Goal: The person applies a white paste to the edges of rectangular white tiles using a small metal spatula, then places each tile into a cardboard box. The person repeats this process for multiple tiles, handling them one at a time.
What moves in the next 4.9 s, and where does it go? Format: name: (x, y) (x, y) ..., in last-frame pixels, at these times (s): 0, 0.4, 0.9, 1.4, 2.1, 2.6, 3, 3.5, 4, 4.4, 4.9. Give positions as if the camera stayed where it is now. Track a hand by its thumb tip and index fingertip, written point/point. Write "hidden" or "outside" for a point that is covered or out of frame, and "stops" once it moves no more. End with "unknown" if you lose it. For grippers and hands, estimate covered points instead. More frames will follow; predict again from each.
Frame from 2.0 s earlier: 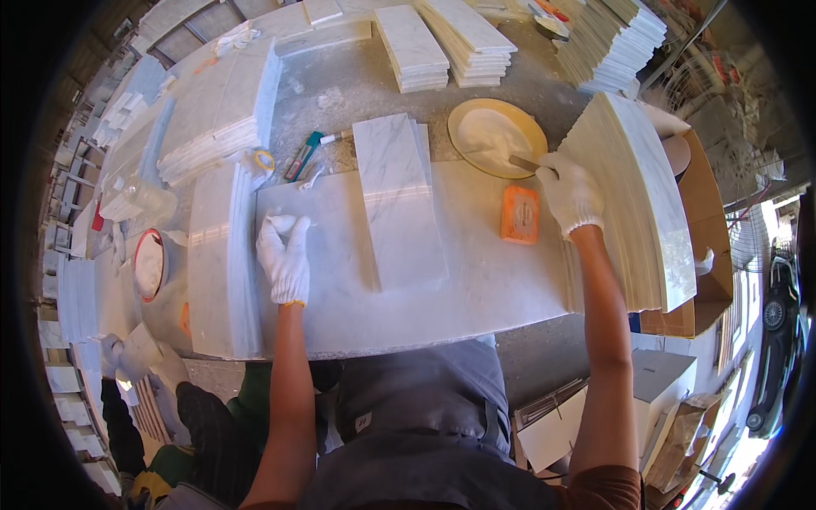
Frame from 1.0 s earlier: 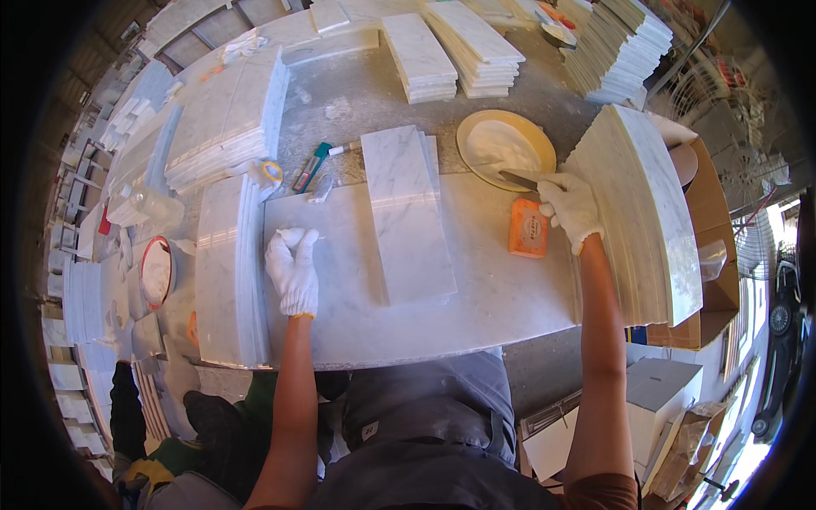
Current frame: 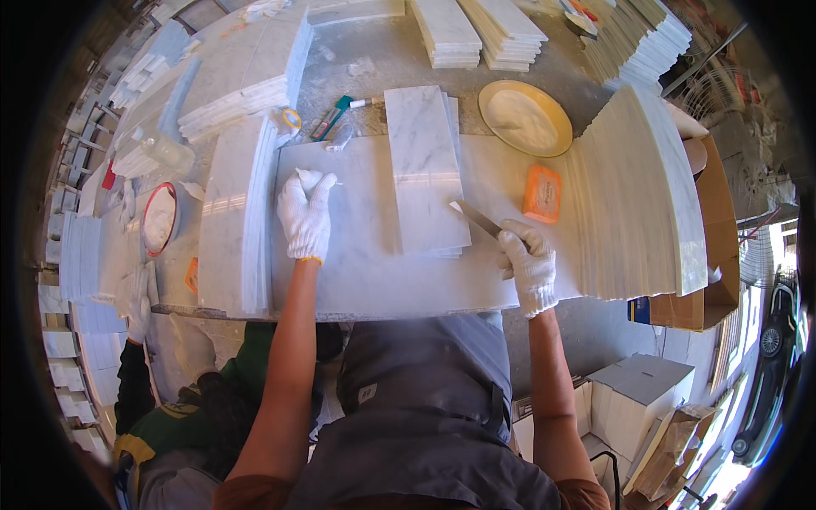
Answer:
small metal spatula blade: (478, 218) (468, 222) (486, 225) (443, 250) (537, 173) (549, 133) (539, 133) (541, 144) (465, 216) (484, 205) (484, 219)
small white glue bottle: (309, 180) (309, 179) (306, 181) (395, 223) (350, 203) stops
left hand: (330, 177)/(320, 183) (330, 177)/(319, 182) (329, 178)/(321, 181) (416, 246)/(420, 224) (377, 206)/(372, 193) (376, 206)/(366, 203) (379, 205)/(367, 204) (374, 204)/(363, 204) (372, 201)/(360, 195) stops
right hand: (505, 235)/(503, 228) (495, 242)/(499, 230) (508, 250)/(500, 241) (462, 265)/(464, 251) (543, 191)/(539, 179) (553, 132)/(552, 137) (551, 137)/(544, 136) (553, 157)/(546, 153) (480, 232)/(478, 217) (493, 231)/(490, 224) (498, 238)/(489, 219)

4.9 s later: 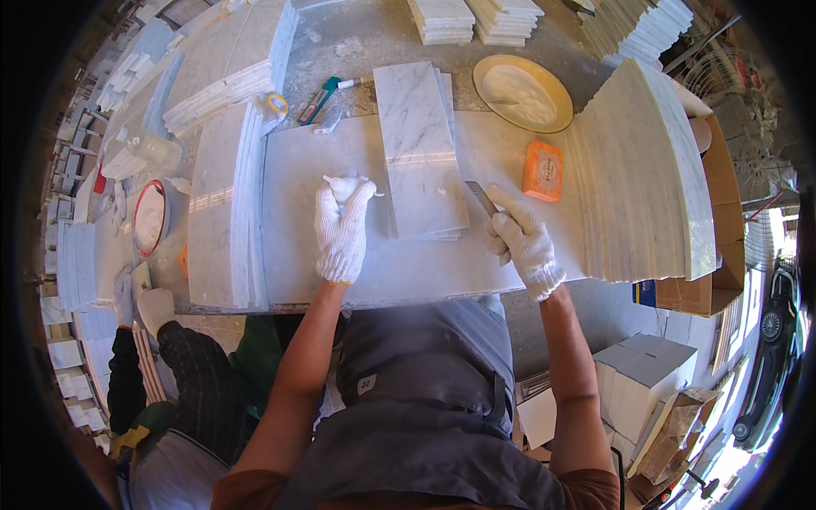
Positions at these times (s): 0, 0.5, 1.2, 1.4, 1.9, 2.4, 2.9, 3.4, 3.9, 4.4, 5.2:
small metal spatula blade: (483, 199) (461, 209) (453, 206) (456, 200) (454, 209) (451, 214) (456, 208) (487, 181) stops
small white glue bottle: (342, 187) (342, 189) (343, 189) (344, 188) (343, 189) (339, 189) (342, 186) (379, 185) (393, 187) (400, 187) (405, 187)
left hand: (365, 188)/(351, 176) (366, 188)/(352, 176) (365, 188)/(350, 176) (366, 188)/(352, 177) (364, 188)/(351, 178) (361, 188)/(349, 177) (361, 184)/(350, 175) (387, 194)/(378, 163) (394, 197)/(398, 165) (393, 193)/(403, 167) (407, 189)/(407, 169)
right hand: (499, 220)/(488, 199) (472, 225)/(465, 200) (460, 231)/(455, 203) (468, 225)/(463, 197) (468, 236)/(462, 208) (467, 244)/(457, 215) (470, 236)/(459, 206) (492, 209)/(496, 183) stops

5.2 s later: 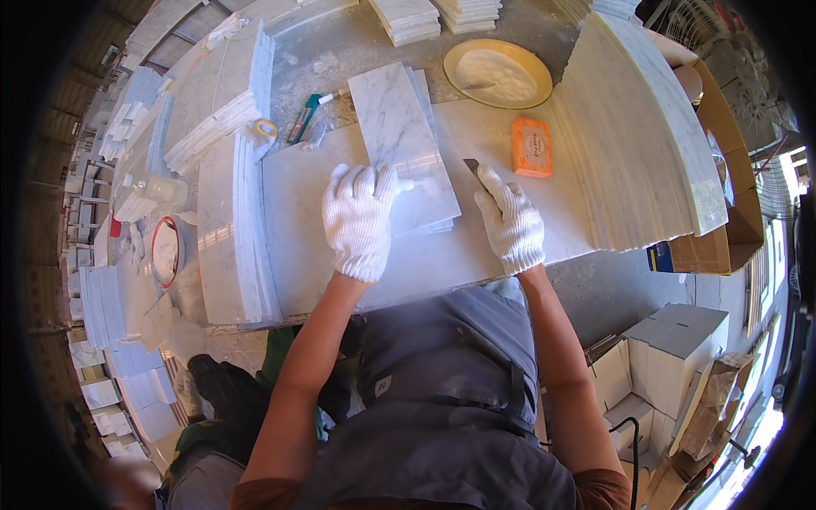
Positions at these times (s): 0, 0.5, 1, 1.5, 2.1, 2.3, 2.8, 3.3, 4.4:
small metal spatula blade: (474, 168) (475, 168) (477, 168) (495, 174) (492, 167) (493, 167) (494, 168) (493, 168) (508, 161)
small white glue bottle: (393, 186) (394, 186) (391, 186) (319, 186) (310, 192) (310, 192) (315, 192) stops
left hand: (395, 189)/(391, 169) (401, 185)/(390, 172) (395, 187)/(393, 174) (334, 186)/(320, 178) (332, 190)/(292, 172) (330, 192)/(289, 177) (326, 196)/(288, 180) (329, 198)/(290, 184) (333, 204)/(295, 191)

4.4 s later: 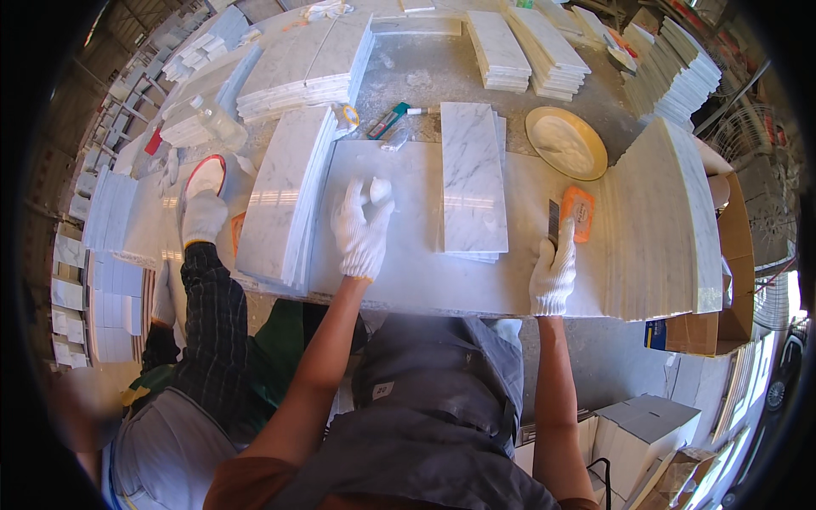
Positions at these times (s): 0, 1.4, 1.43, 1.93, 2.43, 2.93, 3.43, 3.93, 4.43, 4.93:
small metal spatula blade: (553, 219) (535, 226) (534, 225) (537, 225) (539, 225) (537, 225) (546, 223) (519, 224) (524, 228) (502, 211)
small white glue bottle: (380, 193) (395, 211) (395, 211) (395, 211) (395, 211) (395, 211) (395, 211) (395, 211) (395, 211) (403, 220)
left hand: (391, 205)/(360, 181) (492, 220)/(497, 190) (493, 220)/(498, 192) (506, 267)/(515, 255) (434, 261)/(436, 250) (494, 231)/(500, 188) (477, 233)/(481, 210) (481, 293)/(486, 276) (436, 263)/(446, 260) (387, 227)/(405, 208)
right hand: (551, 244)/(569, 220) (540, 244)/(547, 234) (541, 244)/(547, 233) (544, 242)/(549, 231) (545, 242)/(551, 230) (542, 241)/(549, 231) (523, 236)/(532, 225) (523, 240)/(528, 228) (527, 243)/(529, 225) (521, 233)/(519, 218)

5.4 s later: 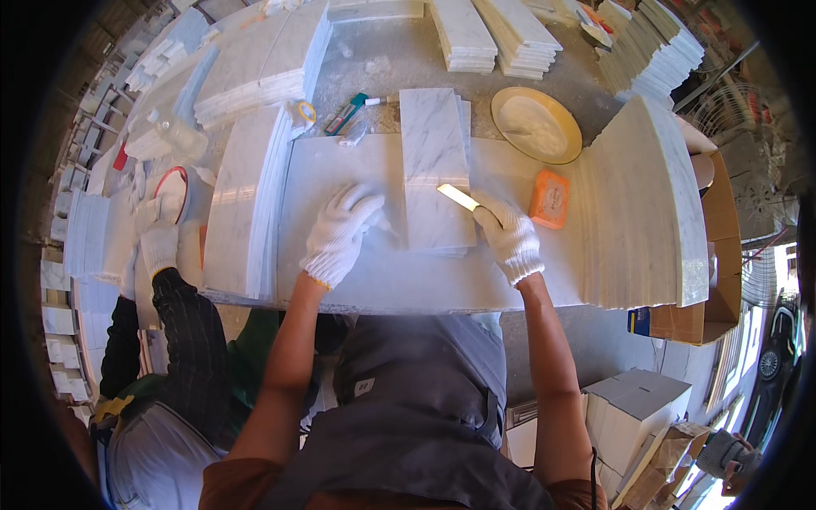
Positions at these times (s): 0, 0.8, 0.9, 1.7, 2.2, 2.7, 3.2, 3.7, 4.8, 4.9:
small metal spatula blade: (459, 198) (452, 195) (450, 197) (445, 194) (445, 195) (441, 192) (444, 202) (449, 190) (445, 208) (454, 192)
small white glue bottle: (371, 215) (391, 237) (404, 240) (409, 240) (411, 239) (418, 228) (417, 227) (417, 226) stops
left hand: (357, 220)/(374, 196) (410, 249)/(406, 230) (417, 253)/(415, 236) (421, 254)/(419, 237) (425, 250)/(425, 238) (432, 235)/(425, 222) (434, 229)/(429, 226) (431, 229)/(432, 232) (430, 228)/(419, 217) (429, 227)/(419, 217)
right hand: (481, 211)/(477, 193) (473, 214)/(470, 197) (472, 214)/(469, 195) (466, 214)/(452, 187) (466, 218)/(449, 190) (462, 209)/(449, 189) (461, 225)/(446, 197) (468, 211)/(452, 193) (466, 219)/(455, 201) (472, 213)/(462, 195)

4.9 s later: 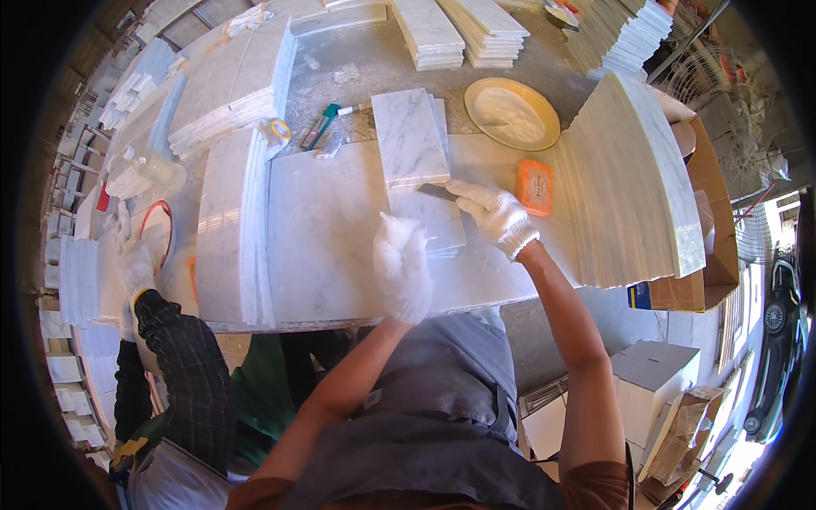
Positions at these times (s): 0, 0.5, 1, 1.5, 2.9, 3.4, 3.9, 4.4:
small metal spatula blade: (437, 193) (501, 268) (540, 218) (544, 205) (517, 138) (516, 148) (460, 214) (460, 215)
small white glue bottle: (398, 232) (375, 226) (427, 170) (383, 181) (353, 232) stops
left hand: (416, 230)/(405, 222) (397, 231)/(388, 216) (441, 187)/(428, 168) (403, 190)/(383, 169) (372, 237)/(350, 217) (375, 235)/(362, 222) stops
right hand: (458, 211)/(445, 194) (521, 283)/(515, 263) (544, 246)/(555, 225) (547, 230)/(558, 211) (536, 140)/(528, 139) (536, 155)/(528, 151) (486, 223)/(480, 212) (485, 228)/(485, 209)

